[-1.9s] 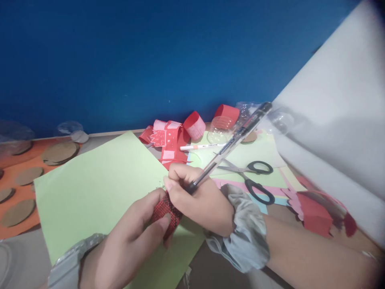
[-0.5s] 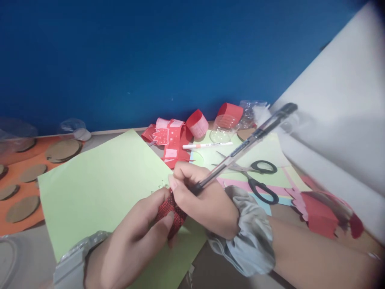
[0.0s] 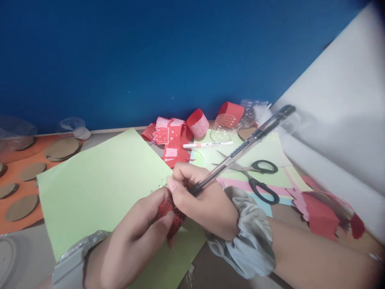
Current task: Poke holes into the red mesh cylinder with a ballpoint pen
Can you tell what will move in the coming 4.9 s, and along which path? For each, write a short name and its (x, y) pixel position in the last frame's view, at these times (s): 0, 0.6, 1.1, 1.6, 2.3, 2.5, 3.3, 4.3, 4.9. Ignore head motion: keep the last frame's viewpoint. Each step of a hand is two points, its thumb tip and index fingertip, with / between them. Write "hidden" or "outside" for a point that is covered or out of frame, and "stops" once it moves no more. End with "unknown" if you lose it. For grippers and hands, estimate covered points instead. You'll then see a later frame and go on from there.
black ballpoint pen: (233, 156) (231, 156) (231, 155) (228, 157) (225, 156) (225, 155) (227, 157) (233, 157) (236, 157)

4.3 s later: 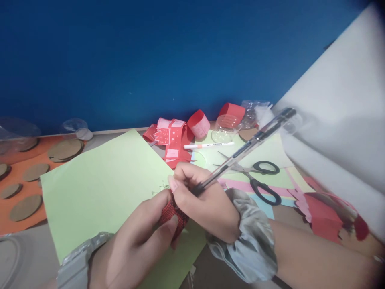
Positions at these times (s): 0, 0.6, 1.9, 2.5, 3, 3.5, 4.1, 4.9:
black ballpoint pen: (235, 158) (237, 158) (230, 156) (232, 157) (234, 156) (235, 155) (230, 156) (274, 191)
left hand: (174, 213)/(174, 239) (175, 213)/(173, 239) (173, 210)/(173, 234) (172, 212)/(171, 235) (173, 212)/(175, 234) (176, 212)/(174, 238) (175, 203)/(175, 220) (176, 207)/(176, 235)
right hand: (165, 183)/(186, 195) (164, 184)/(186, 196) (167, 183)/(190, 195) (167, 183)/(191, 194) (168, 183)/(191, 194) (169, 182)/(193, 193) (175, 160)/(189, 181) (182, 176)/(197, 200)

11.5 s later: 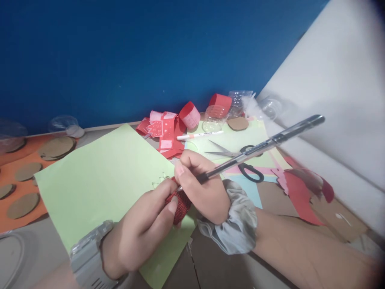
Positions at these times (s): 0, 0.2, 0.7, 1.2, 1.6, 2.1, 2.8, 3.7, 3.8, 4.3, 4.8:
black ballpoint pen: (250, 155) (249, 154) (248, 154) (245, 153) (243, 154) (268, 161) (255, 159) (240, 152) (237, 154) (234, 152) (230, 150)

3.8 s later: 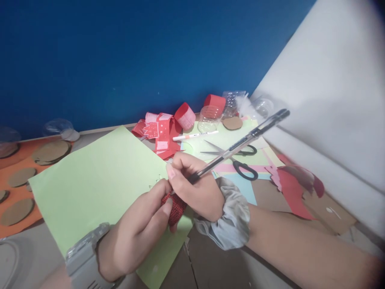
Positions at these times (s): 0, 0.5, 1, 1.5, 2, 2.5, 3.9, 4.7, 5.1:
black ballpoint pen: (229, 153) (226, 151) (223, 149) (222, 149) (222, 149) (222, 148) (227, 151) stops

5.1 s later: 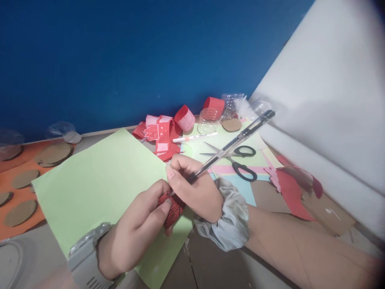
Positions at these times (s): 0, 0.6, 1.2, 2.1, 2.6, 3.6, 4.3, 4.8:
left hand: (171, 197)/(170, 217) (172, 198)/(171, 217) (171, 198)/(169, 219) (172, 200)/(170, 210) (177, 203)/(169, 208) stops

